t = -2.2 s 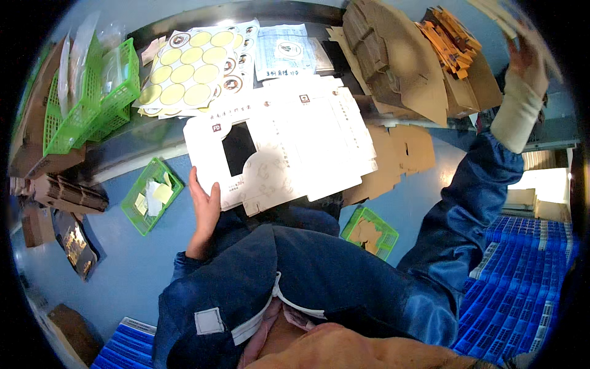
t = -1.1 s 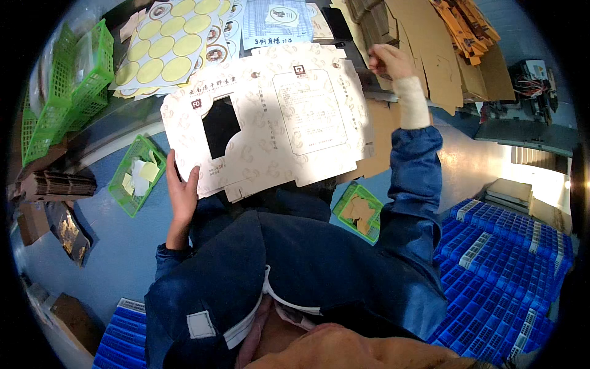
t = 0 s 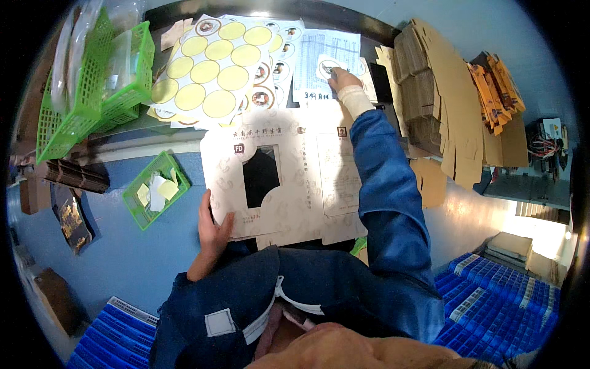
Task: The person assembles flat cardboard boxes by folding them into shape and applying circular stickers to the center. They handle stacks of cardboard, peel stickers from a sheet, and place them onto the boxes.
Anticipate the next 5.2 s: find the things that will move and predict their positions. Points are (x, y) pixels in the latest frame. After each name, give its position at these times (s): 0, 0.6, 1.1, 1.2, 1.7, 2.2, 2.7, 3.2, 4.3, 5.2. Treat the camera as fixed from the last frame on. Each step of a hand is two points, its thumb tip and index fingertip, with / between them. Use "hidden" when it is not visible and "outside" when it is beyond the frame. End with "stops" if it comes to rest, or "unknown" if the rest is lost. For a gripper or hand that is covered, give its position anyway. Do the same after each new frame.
round printed sticker: (328, 68) (328, 68) (324, 69) (325, 69) (327, 82) (272, 181) (268, 204) (269, 226) (241, 194) (297, 205)
yellow sticker backing paper: hidden hidden (323, 70) (324, 70) (321, 80) (267, 168) (262, 184) (259, 191) (164, 175) (164, 175)
left hand: (229, 215)/(209, 193) (230, 213)/(210, 191) (229, 213)/(209, 192) (229, 213)/(208, 191) (239, 215)/(236, 191) (251, 192)/(261, 180) (259, 208)/(265, 204) (260, 223)/(259, 217) (256, 218)/(239, 179) (251, 210)/(254, 194)
right hand: (328, 80)/(334, 73) (331, 80)/(332, 76) (323, 77)/(325, 73) (328, 72)/(330, 71) (337, 80)/(338, 80) (279, 203)/(273, 192) (275, 216)/(276, 205) (289, 210)/(286, 208) (258, 191)/(256, 182) (306, 195)/(307, 193)

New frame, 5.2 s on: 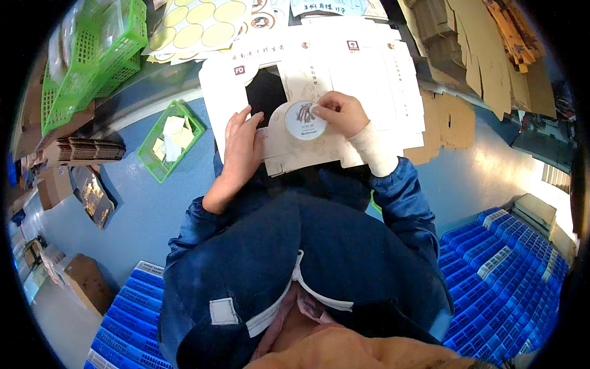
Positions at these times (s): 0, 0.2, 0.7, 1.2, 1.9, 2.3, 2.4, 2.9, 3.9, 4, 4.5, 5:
flat white box blank with window: (311, 95) (311, 95) (311, 95) (311, 95) (311, 95) (311, 95) (311, 95) (311, 95) (312, 107) (311, 107) (317, 79) hidden
round printed sticker: (305, 120) (299, 125) (296, 127) (305, 118) (294, 129) (293, 127) (293, 127) (294, 127) (291, 119) (289, 119) hidden hidden
left hand: (257, 133)/(258, 115) (256, 133)/(261, 115) (256, 132)/(260, 116) (255, 133)/(260, 117) (256, 133)/(261, 118) (264, 136)/(275, 124) (265, 137)/(278, 126) (244, 132)/(248, 114) (202, 130)/(219, 117) (203, 130)/(219, 116) (227, 133)/(226, 117) (226, 134)/(219, 119)
right hand: (316, 110)/(318, 109) (308, 117)/(312, 115) (303, 119)/(308, 116) (317, 110)/(318, 109) (302, 119)/(305, 116) (300, 119)/(306, 114) (304, 113)/(310, 106) (297, 113)/(293, 100) (258, 163)/(255, 139) (259, 164)/(256, 140) (270, 162)/(253, 101) unknown

